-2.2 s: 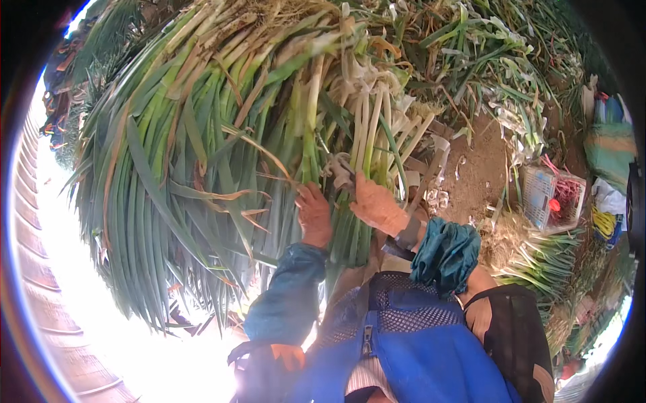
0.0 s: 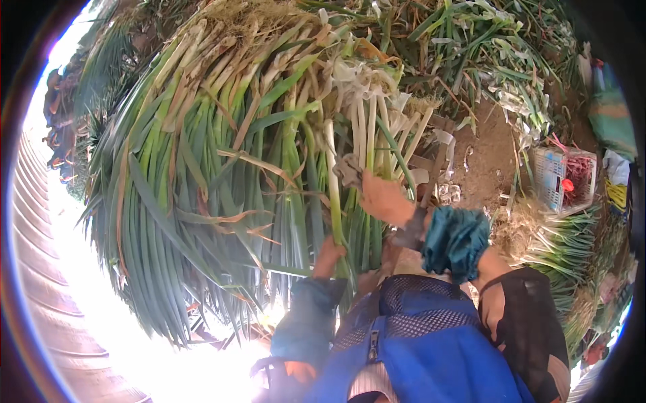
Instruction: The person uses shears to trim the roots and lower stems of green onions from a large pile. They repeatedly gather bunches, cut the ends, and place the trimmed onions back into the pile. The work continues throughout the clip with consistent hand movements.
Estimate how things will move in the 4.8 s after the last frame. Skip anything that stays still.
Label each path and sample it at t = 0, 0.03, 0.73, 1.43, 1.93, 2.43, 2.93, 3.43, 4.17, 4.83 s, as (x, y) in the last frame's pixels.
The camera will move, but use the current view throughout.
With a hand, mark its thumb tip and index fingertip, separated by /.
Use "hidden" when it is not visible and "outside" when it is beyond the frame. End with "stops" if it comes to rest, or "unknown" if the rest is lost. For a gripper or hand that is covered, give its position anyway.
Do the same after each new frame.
metal trimming shears: (348, 170) (348, 176) (347, 181) (352, 204) (383, 197) (366, 196) (365, 193) (354, 201) (351, 161) (379, 177)
green onion: (335, 207) (336, 207) (356, 167) hidden hidden hidden hidden hidden hidden hidden
green onion: (290, 151) (290, 151) (290, 147) (301, 126) (318, 146) (332, 186) (334, 207) (333, 207) (332, 210) (356, 183)
left hand: (343, 249)/(345, 238) (343, 250)/(346, 238) (300, 170)/(287, 163) (303, 133)/(309, 128) (333, 163)/(319, 163) (347, 229)/(344, 225) (348, 238)/(343, 233) (345, 241)/(339, 237) (343, 243)/(333, 238) (357, 210)/(344, 199)
right hand: (367, 188)/(370, 176) (368, 191)/(372, 179) (363, 213)/(366, 187) (368, 231)/(370, 200) (390, 225)/(399, 200) (376, 220)/(383, 201) (375, 219)/(381, 195) (374, 219)/(373, 203) (364, 186)/(368, 175) (390, 205)/(398, 181)

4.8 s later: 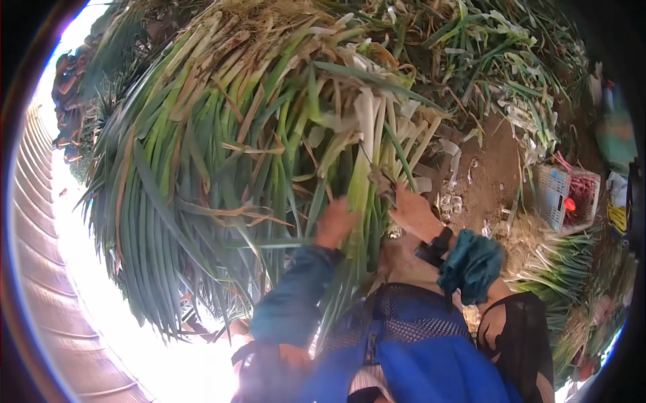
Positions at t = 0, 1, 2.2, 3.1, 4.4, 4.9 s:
metal trimming shears: (382, 182) (352, 226) (365, 213) (398, 218) (356, 218) (347, 177)
green onion: hidden (316, 184) (341, 204) stops
slender green onion: hidden hidden (321, 164) (330, 198) (325, 208) (325, 216)
left hand: (357, 213)/(345, 201) (311, 221)/(318, 203) (325, 181)/(315, 178) (335, 224)/(323, 204) (331, 228)/(329, 218) (331, 243)/(328, 229)
right hand: (390, 210)/(400, 188) (370, 257)/(375, 235) (378, 244)/(384, 218) (404, 253)/(415, 227) (373, 247)/(378, 228) (358, 204)/(366, 179)

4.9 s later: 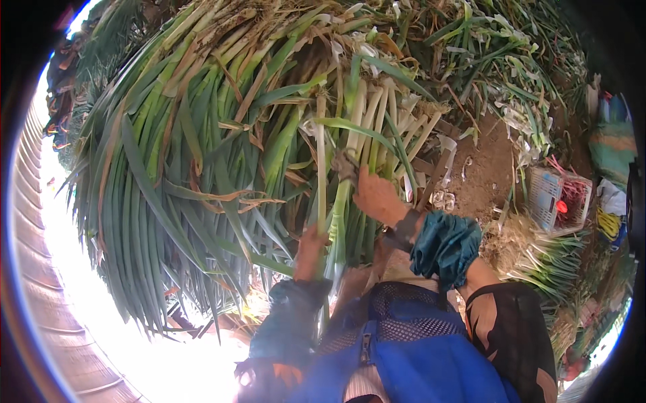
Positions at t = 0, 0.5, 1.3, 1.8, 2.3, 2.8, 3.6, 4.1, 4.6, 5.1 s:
metal trimming shears: (346, 166) (342, 155) (368, 176) (360, 187) (353, 187) (375, 181) (354, 190) (355, 164) (374, 128) (366, 188)
slender green onion: (322, 207) (322, 209) (344, 187) (344, 186) hidden hidden hidden hidden hidden hidden
thick green onion: (278, 151) (278, 151) (278, 151) (301, 140) (317, 154) (311, 166) (324, 176) (326, 189) (328, 196) (344, 193)
green onion with yellowed sheath: hidden hidden hidden hidden hidden hidden (282, 144) (282, 144) (282, 144) (277, 163)
left hand: (327, 234)/(323, 220) (325, 241)/(325, 230) (352, 219)/(347, 204) (300, 159)/(288, 146) (313, 151)/(318, 150) (294, 123)/(290, 111) (330, 198)/(325, 191) (329, 216)/(330, 208) (331, 224)/(328, 217) (267, 176)/(266, 170)
right hand: (357, 194)/(366, 169) (352, 180)/(362, 157) (377, 209)/(386, 191) (370, 223)/(378, 196) (365, 225)/(374, 190) (382, 213)/(393, 193) (370, 219)/(377, 199) (369, 196)/(377, 178) (373, 160)/(388, 144) (380, 218)/(387, 202)

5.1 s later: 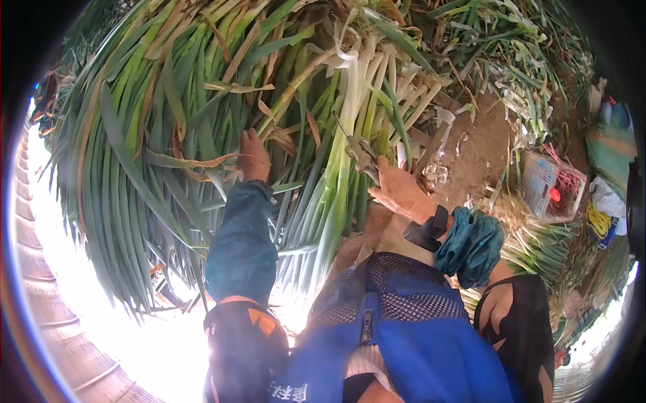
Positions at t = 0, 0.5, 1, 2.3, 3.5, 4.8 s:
metal trimming shears: (361, 155) (360, 169) (347, 201) (348, 163) (364, 117) (377, 121)
green onion with yellowed sheath: (268, 126) (300, 138) (304, 160) (326, 163) (338, 151) (347, 155)
left hand: (255, 141)/(254, 135) (292, 154)/(286, 142) (307, 178)/(298, 166) (310, 175)/(305, 163) (337, 177)/(337, 173) (363, 194)/(353, 181)
right hand: (375, 188)/(383, 171) (371, 205)/(380, 177) (364, 240)/(367, 207) (363, 192)/(370, 175) (376, 144)/(384, 131) (385, 155)/(397, 129)

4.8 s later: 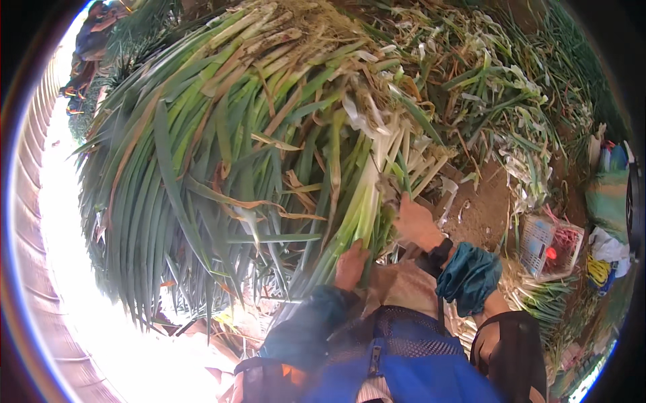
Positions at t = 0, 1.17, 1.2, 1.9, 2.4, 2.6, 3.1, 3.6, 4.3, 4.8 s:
metal trimming shears: (389, 189) (382, 228) (381, 230) (377, 208) (376, 224) (373, 222) (384, 183) (372, 222) (370, 235) (368, 224)
bunch of green onions with roots: hidden (315, 171) (323, 175) (341, 182) (341, 179) (340, 181) (342, 182) hidden hidden hidden
green onion: hidden hidden hidden hidden hidden hidden (349, 179) (344, 186) (338, 198) (331, 230)
left hand: (369, 252)/(361, 241) (323, 218)/(301, 205) (333, 221)/(311, 209) (335, 227)/(324, 213) (332, 224)/(327, 211) (329, 221)/(329, 212) (277, 113)/(267, 99) (343, 207)/(334, 196) (334, 231)/(327, 221) (326, 274)/(323, 256)
right hand: (392, 219)/(404, 197) (388, 261)/(399, 232) (387, 264)/(399, 235) (384, 240)/(394, 222) (384, 254)/(394, 237) (381, 252)/(391, 233) (389, 218)/(400, 200) (378, 252)/(389, 236) (381, 267)/(389, 248) (380, 253)/(388, 237)

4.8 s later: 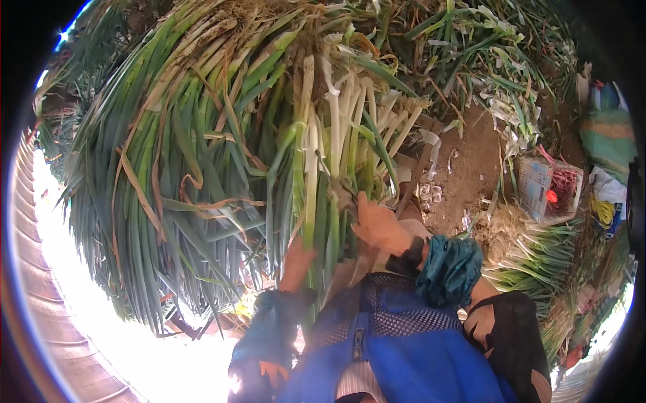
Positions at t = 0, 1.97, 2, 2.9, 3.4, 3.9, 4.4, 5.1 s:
metal trimming shears: (342, 194) (326, 191) (324, 195) (340, 217) (334, 213) (327, 201) (322, 195) (339, 188)
green onion: (310, 207) (348, 177) (348, 177) hidden hidden hidden hidden hidden
green onion: (298, 171) (292, 167) (292, 166) (298, 198) (300, 227) (312, 220) (344, 179) (344, 179)
left hand: (312, 252)/(306, 235) (296, 185)/(291, 176) (296, 184)/(291, 176) (310, 214)/(308, 203) (317, 245)/(317, 238) (328, 237)/(322, 230) (320, 203)/(314, 193) (295, 159)/(294, 156)
right hand: (360, 223)/(366, 205) (344, 215)/(349, 197) (344, 217)/(348, 200) (357, 244)/(361, 220) (349, 239)/(355, 210) (347, 223)/(352, 202) (341, 218)/(344, 199) (349, 215)/(357, 197)

